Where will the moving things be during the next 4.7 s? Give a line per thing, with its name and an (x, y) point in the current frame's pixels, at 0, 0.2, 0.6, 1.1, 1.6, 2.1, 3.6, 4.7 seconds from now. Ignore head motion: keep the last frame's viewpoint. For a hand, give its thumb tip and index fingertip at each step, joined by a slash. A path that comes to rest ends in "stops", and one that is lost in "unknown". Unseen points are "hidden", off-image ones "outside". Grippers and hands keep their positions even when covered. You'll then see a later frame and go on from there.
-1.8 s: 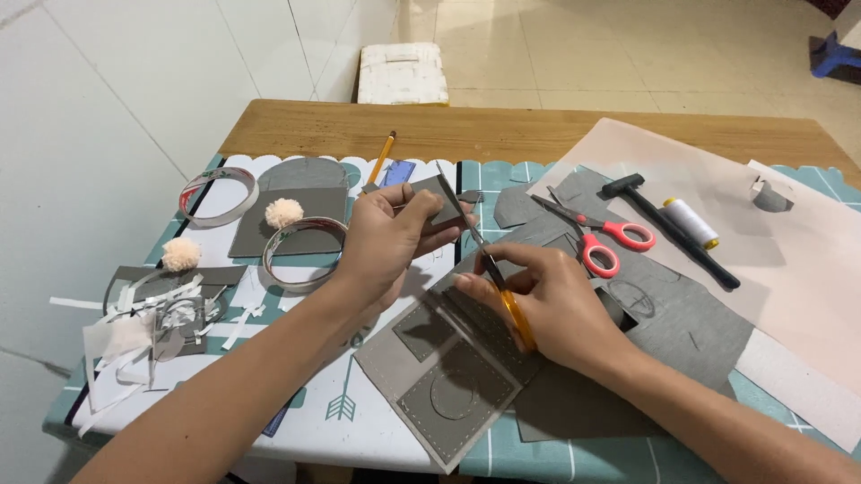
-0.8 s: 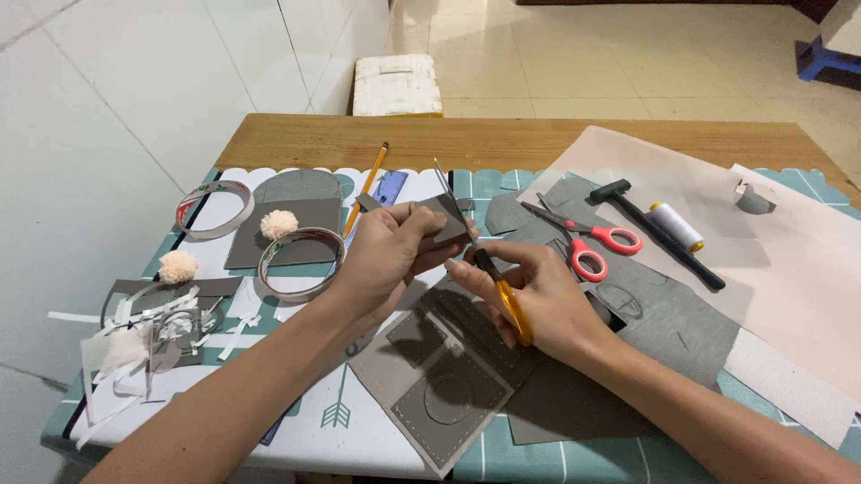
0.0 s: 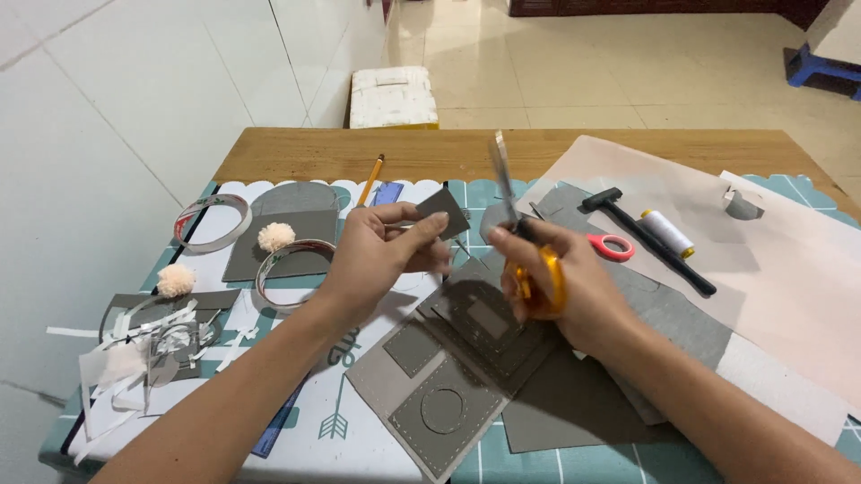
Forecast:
orange-handled scissors: (519, 226) (533, 216) (538, 220) (543, 225) (528, 232) (550, 218) (479, 282) (478, 270)
small gray leather rectangle: (444, 214) (454, 224) (473, 252) (493, 258) (474, 272) (464, 244) (431, 208) (445, 226)
left hand: (452, 218)/(447, 232) (464, 231)/(460, 231) (491, 287)/(487, 232) (462, 258)/(476, 245) (475, 253)/(474, 222) (466, 260)/(467, 243) (442, 215)/(443, 221) (453, 224)/(449, 238)
right hand: (496, 234)/(489, 238) (497, 225)/(491, 218) (495, 250)/(504, 217) (512, 221)/(505, 220) (493, 272)/(492, 223) (505, 229)/(508, 208) (451, 300)/(462, 294) (447, 276)/(457, 287)

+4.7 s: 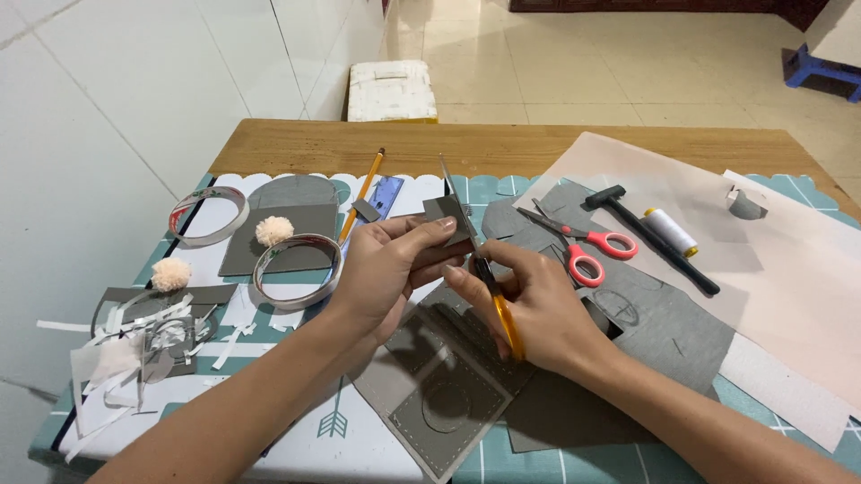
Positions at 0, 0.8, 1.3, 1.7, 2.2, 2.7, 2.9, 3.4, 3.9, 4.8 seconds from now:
orange-handled scissors: (482, 268) (507, 250) (495, 275) (493, 281) (488, 280) (485, 279) (482, 276) (483, 273) (482, 275) (532, 223)
small gray leather rectangle: (448, 222) (447, 213) (442, 215) (444, 218) (443, 224) (439, 224) (435, 225) (437, 223) (437, 227) (460, 246)
left hand: (457, 220)/(452, 235) (447, 223)/(445, 217) (443, 203)/(449, 209) (447, 207)/(449, 220) (448, 207)/(447, 220) (440, 209)/(442, 219) (439, 209)/(436, 221) (443, 210)/(443, 221) (442, 211)/(440, 222) (468, 260)/(469, 219)
right hand: (451, 273)/(460, 284) (481, 262)/(481, 271) (473, 292)/(468, 294) (468, 298)/(466, 295) (464, 296)/(470, 292) (460, 294)/(471, 298) (460, 291)/(473, 300) (452, 286)/(466, 298) (452, 298)/(468, 292) (489, 254)/(498, 214)

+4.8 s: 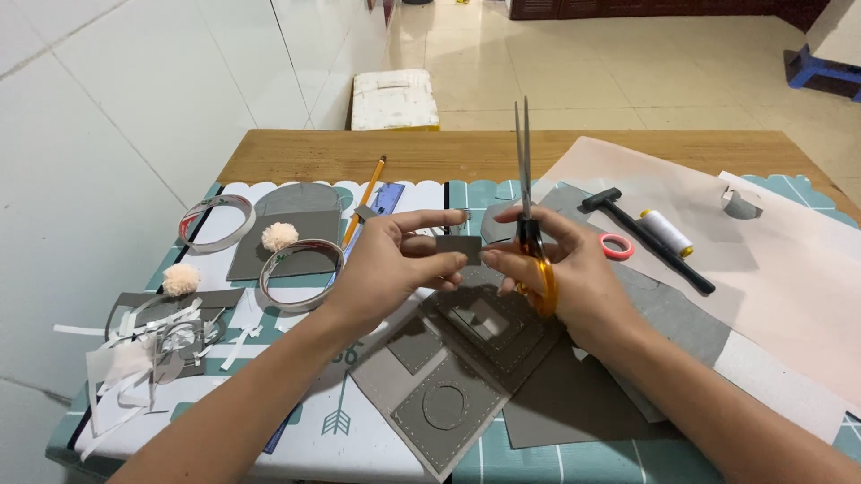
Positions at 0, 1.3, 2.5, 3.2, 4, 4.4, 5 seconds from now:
orange-handled scissors: (527, 226) (473, 297) (477, 286) (632, 203) (659, 222) (727, 294) (727, 294)
small gray leather rectangle: (459, 249) (383, 373) (386, 369) (448, 214) (474, 299) (489, 324) (489, 324)
needle with white thread: hidden (393, 286) (393, 286) (393, 286) hidden hidden (413, 276)
left hand: (466, 263)/(467, 223) (372, 372)/(357, 372) (371, 362)/(375, 350) (437, 224)/(439, 211) (461, 291)/(456, 302) (480, 294)/(466, 301) (401, 266)/(394, 273)
right hand: (486, 256)/(495, 217) (504, 251)/(507, 231) (519, 226)/(538, 195) (627, 217)/(649, 191) (702, 222)/(665, 190) (603, 209)/(582, 209) (678, 232)/(684, 203)

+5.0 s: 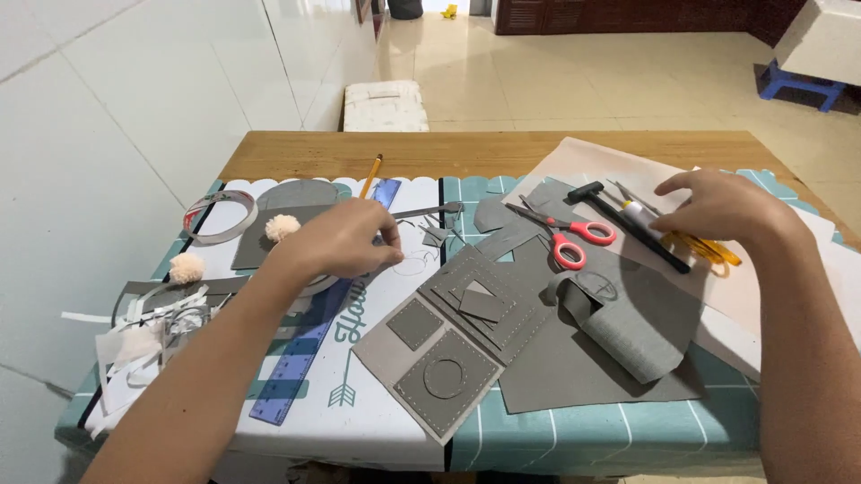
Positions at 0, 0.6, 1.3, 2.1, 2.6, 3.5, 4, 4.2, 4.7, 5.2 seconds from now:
needle with white thread: (409, 261) (395, 233) (454, 259) (438, 173) (474, 178) (465, 311) (446, 326) (417, 329) (406, 337) (406, 337)
left hand: (397, 255)/(390, 262) (395, 193)/(389, 202) (450, 216)/(449, 231) (368, 146)/(366, 140) (377, 170)/(375, 157) (362, 284)/(360, 289) (349, 313)/(339, 315) (320, 317)/(316, 322) (367, 247)/(365, 245) (355, 230)/(317, 219)
right hand: (653, 221)/(658, 197) (687, 219)/(678, 184) (474, 288)/(456, 256) (574, 206)/(569, 179) (585, 190)/(593, 182) (608, 245)/(589, 226) (693, 190)/(706, 176) (670, 175)/(675, 175) (632, 191)/(634, 188) (559, 203)/(562, 204)

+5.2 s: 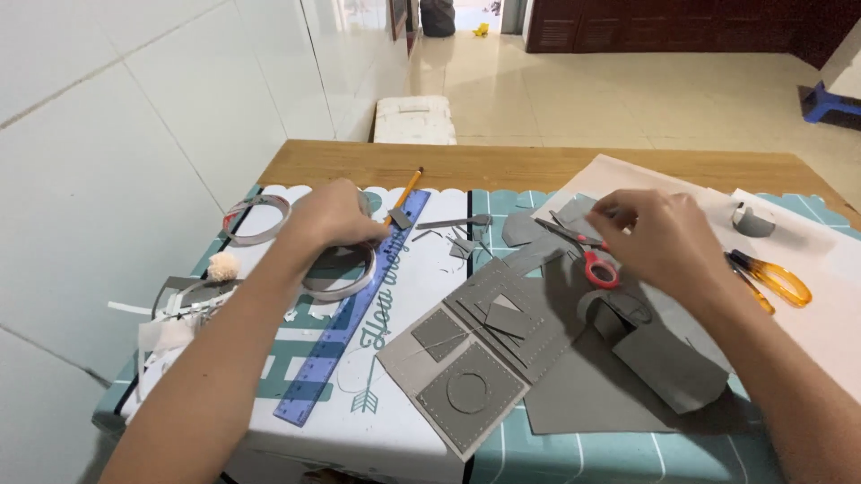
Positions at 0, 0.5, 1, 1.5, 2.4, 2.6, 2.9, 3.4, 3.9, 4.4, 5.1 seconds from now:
small gray leather rectangle: (506, 320) (506, 320) (510, 316) (507, 302) (503, 304) (465, 325) (399, 323) (396, 356) (400, 362) (401, 363) (492, 301)
orange pencil: (400, 203) (550, 219) (649, 217) (632, 251) (628, 301) (625, 306) (623, 306) (614, 301) (609, 302) (610, 298) (632, 282)
left hand: (383, 238)/(349, 225) (470, 285)/(473, 287) (496, 320)/(494, 304) (494, 302)/(486, 313) (496, 298)/(492, 307) (456, 321)/(445, 334) (392, 319)/(370, 324) (390, 346)/(367, 357) (398, 343)/(373, 362) (392, 357)/(366, 354) (484, 296)/(469, 304)
right hand: (591, 220)/(594, 221) (537, 242)/(492, 236) (547, 218)/(546, 240) (517, 255)/(538, 264) (507, 282)/(510, 276) (504, 288)/(509, 283) (507, 283)/(511, 284) (509, 283)/(511, 289) (509, 284)/(509, 292) (508, 269)/(504, 291) (502, 271)/(524, 282)

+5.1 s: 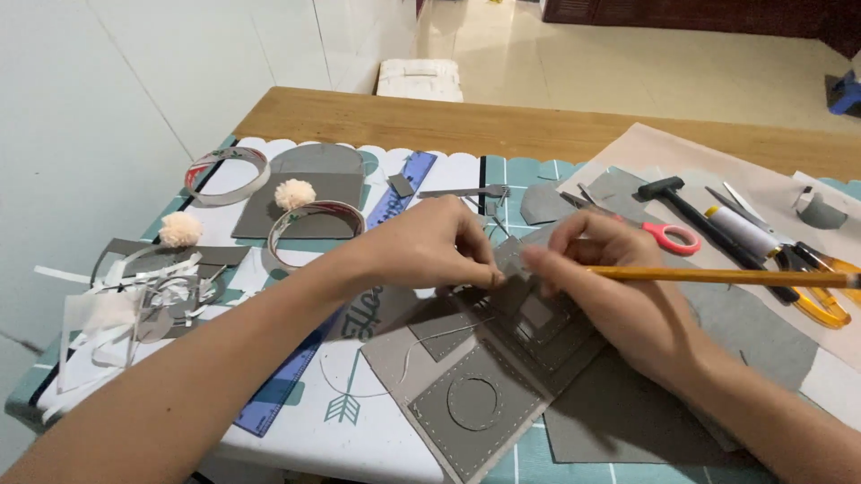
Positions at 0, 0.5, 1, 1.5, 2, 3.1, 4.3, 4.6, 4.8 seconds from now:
orange pencil: (706, 276) (671, 249) (663, 247) (661, 245) (663, 248) (671, 237) (665, 236) (670, 237) (674, 240)
right hand: (524, 252)/(552, 268) (505, 260)/(549, 294) (508, 261)/(546, 294) (507, 265)/(549, 296) (511, 264)/(553, 296) (529, 272)/(571, 288) (530, 284)/(567, 295) (531, 274)/(571, 291) (530, 267)/(568, 285)

